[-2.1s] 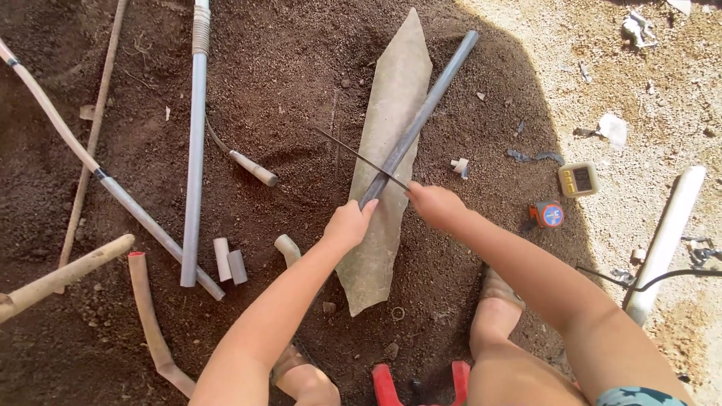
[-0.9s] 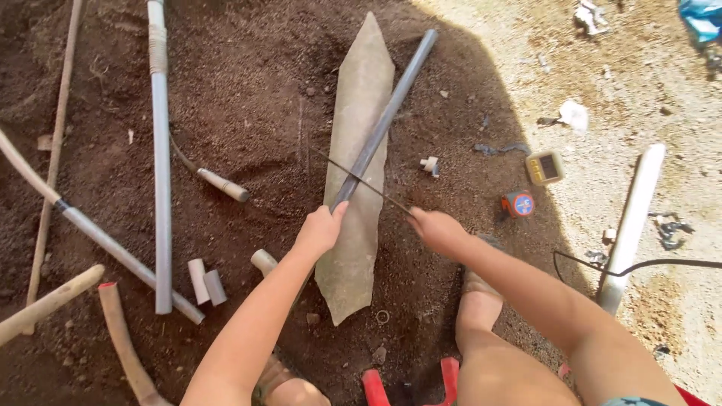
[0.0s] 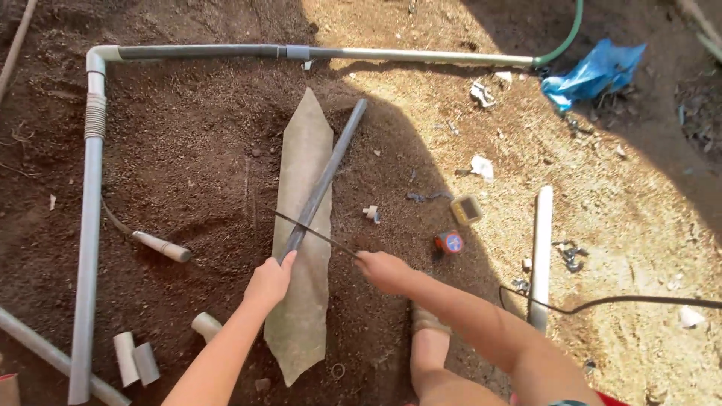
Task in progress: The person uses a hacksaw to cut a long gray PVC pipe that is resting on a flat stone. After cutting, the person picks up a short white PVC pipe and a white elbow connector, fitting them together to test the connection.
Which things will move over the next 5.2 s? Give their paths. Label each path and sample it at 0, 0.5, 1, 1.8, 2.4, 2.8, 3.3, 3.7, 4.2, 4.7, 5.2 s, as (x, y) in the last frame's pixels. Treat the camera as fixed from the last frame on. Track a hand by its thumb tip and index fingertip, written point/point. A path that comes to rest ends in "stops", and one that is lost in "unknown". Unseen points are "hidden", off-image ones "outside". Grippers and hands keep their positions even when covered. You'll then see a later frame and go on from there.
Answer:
hacksaw blade: (318, 235) (331, 235) (355, 242) (340, 235) (349, 240) (298, 217) (334, 231) (309, 226) (290, 219) (319, 233) (332, 242)
right hand: (361, 265)/(363, 266) (376, 261)/(383, 267) (399, 271)/(409, 275) (383, 263)/(393, 270) (394, 267)/(402, 273) (347, 245)/(346, 244) (378, 258)/(385, 264) (358, 256)/(363, 261) (334, 248)/(339, 249) (360, 261)/(368, 266) (377, 272)/(387, 278)

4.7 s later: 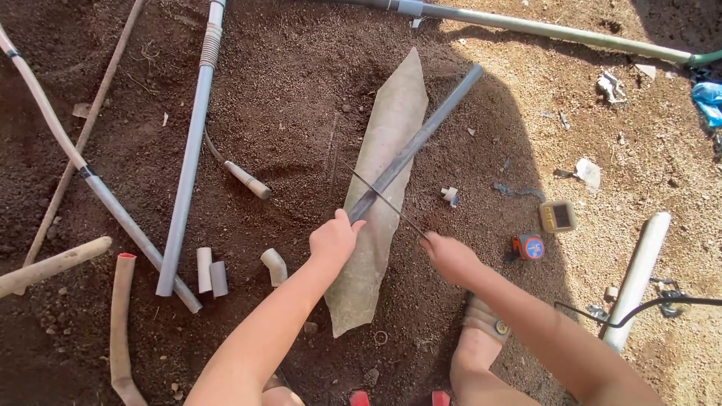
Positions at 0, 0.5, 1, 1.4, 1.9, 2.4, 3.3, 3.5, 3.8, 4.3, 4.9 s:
hacksaw blade: (390, 205) (401, 218) (379, 197) (392, 208) (396, 212) (385, 204) (357, 183) (351, 175) (368, 191) (408, 216) (382, 200)
right hand: (425, 244)/(430, 251) (440, 260)/(447, 269) (421, 234)/(428, 241) (432, 245)/(438, 253) (437, 254)/(446, 260) (423, 241)/(429, 249) (397, 218)/(403, 225) (391, 213)/(397, 221) (411, 224)/(416, 237) (448, 253)/(453, 266) (420, 235)/(425, 243)

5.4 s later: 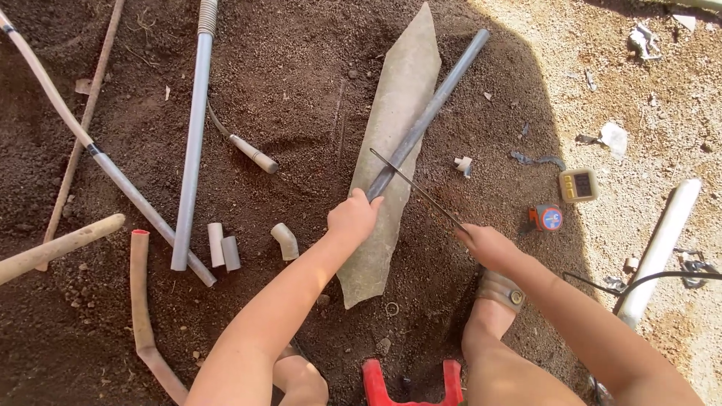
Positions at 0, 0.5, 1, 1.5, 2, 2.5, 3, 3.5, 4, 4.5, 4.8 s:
hacksaw blade: (419, 189) (402, 180) (382, 161) (439, 207) (429, 203) (418, 198) (416, 196) (379, 162) (375, 159) (380, 161) (384, 161)
left hand: (380, 200)/(359, 207) (380, 201)/(358, 207) (379, 202)/(358, 206) (380, 201)/(358, 206) (372, 195)/(356, 207) (360, 191)/(357, 223) (354, 187)/(349, 223) (357, 184)/(348, 218) (366, 192)/(345, 215) (374, 193)/(356, 218) (378, 193)/(356, 216)
right hand: (459, 230)/(462, 240) (443, 216)/(445, 225) (423, 203)/(428, 217) (479, 246)/(483, 255) (471, 247)/(476, 255) (461, 242)/(467, 251) (459, 241)/(465, 253) (415, 203)/(423, 217) (411, 198)/(418, 214) (418, 200)/(423, 218) (418, 203)/(422, 216)

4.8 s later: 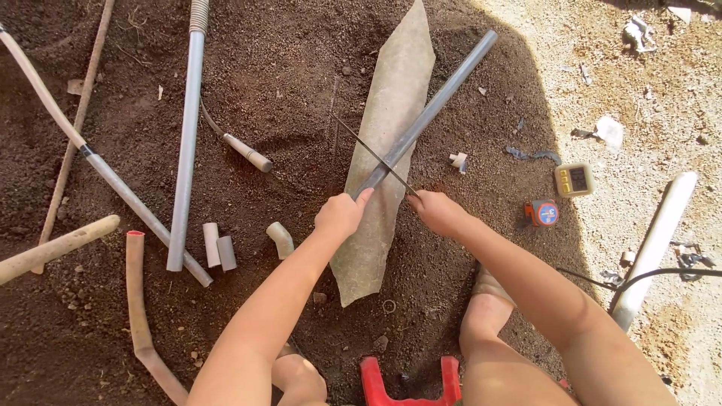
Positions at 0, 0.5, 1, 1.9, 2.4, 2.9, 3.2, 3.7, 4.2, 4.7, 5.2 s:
long gray PVC pipe: (386, 165) (389, 166) (387, 168) (390, 169) (389, 168) (390, 168) (387, 169) (387, 166) (383, 156) (386, 138) (387, 141)
hacksaw blade: (377, 157) (412, 190) (386, 166) (408, 185) (423, 202) (412, 191) (398, 178) (399, 174) (385, 156) (381, 133) (383, 140)
left hand: (371, 190)/(350, 213) (371, 189)/(352, 214) (373, 194)/(349, 215) (377, 195)/(354, 216) (377, 195)/(355, 215) (376, 190)/(355, 214) (376, 191)/(353, 215) (377, 189)/(354, 212) (364, 182)/(350, 208) (364, 179)/(348, 191) (348, 201)/(332, 204)
right hand: (412, 199)/(417, 212) (449, 240)/(454, 251) (425, 206)/(430, 222) (448, 228)/(452, 241) (458, 247)/(464, 259) (449, 236)/(450, 247) (435, 221)/(442, 236) (436, 215)/(444, 229) (423, 199)/(426, 212) (425, 180)/(423, 183) (426, 176)/(423, 178)

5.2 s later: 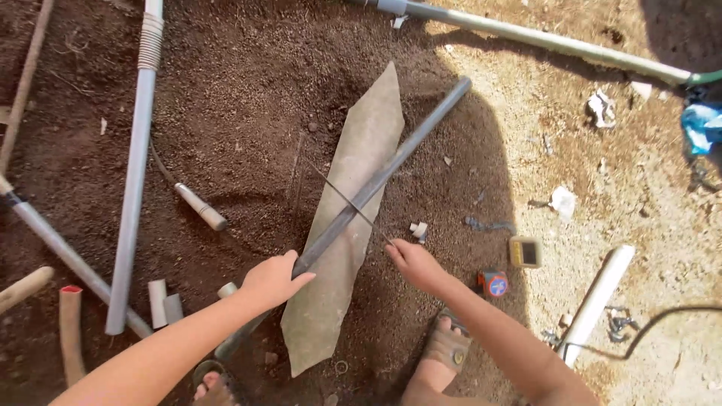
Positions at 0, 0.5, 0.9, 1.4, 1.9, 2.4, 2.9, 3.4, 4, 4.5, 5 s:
long gray PVC pipe: (353, 208) (355, 203) (361, 208) (362, 205) (363, 204) (358, 204) (368, 200) (365, 200) (358, 191) stops
hacksaw blade: (350, 204) (348, 195) (359, 204) (358, 194) (356, 192) (353, 196) (362, 192) (378, 212) (367, 196) (385, 220) (354, 181)
left hand: (308, 271)/(292, 269) (296, 271)/(291, 259) (291, 274)/(298, 247) (322, 263)/(306, 239) (320, 268)/(301, 266) (318, 259)/(297, 262) (329, 252)/(307, 258) (324, 250)/(300, 255) (318, 246)/(294, 250) (318, 242)/(294, 247) (317, 242)/(291, 244)
right hand: (390, 247)/(387, 244) (385, 249)/(391, 256) (393, 253)/(397, 253) (391, 249)/(394, 252) (390, 249)/(390, 250) (387, 246)/(390, 254) (401, 247)/(401, 254) (409, 259)/(409, 269) (400, 247)/(402, 254) (415, 275)/(413, 278) (386, 236)/(387, 242)

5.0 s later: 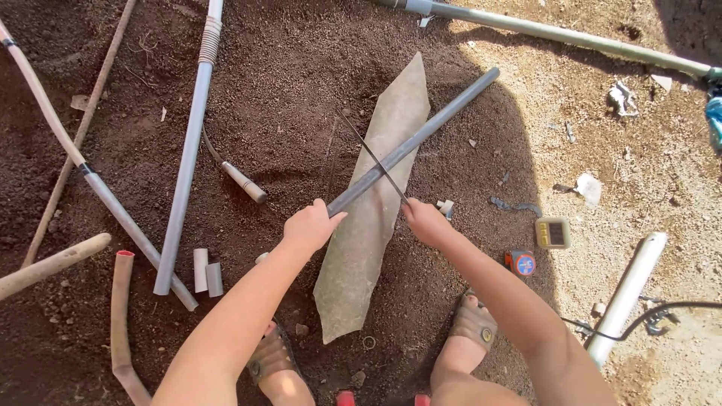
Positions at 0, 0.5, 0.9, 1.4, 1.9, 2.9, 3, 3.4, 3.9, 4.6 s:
long gray PVC pipe: (381, 168) (378, 164) (378, 161) (363, 162) (370, 175) (377, 173) (378, 172) (377, 174) (381, 187) (366, 180)
hacksaw blade: (375, 159) (398, 188) (412, 207) (400, 202) (390, 199) (397, 199) (410, 217) (384, 180) (425, 161) (421, 154)
left hand: (342, 214)/(318, 218) (338, 212)/(315, 217) (336, 212)/(312, 215) (333, 216)/(311, 225) (330, 226)/(313, 235) (339, 223)/(319, 233) (338, 224)/(319, 233) (335, 225)/(309, 227) (324, 231)/(308, 225) (321, 239)/(304, 237)
right hand: (406, 209)/(408, 217) (429, 233)/(427, 243) (445, 253)/(446, 262) (439, 246)/(441, 259) (424, 241)/(430, 254) (430, 253)/(428, 260) (441, 268)/(439, 275) (417, 223)/(412, 232) (444, 221)/(434, 227) (441, 218)/(431, 225)

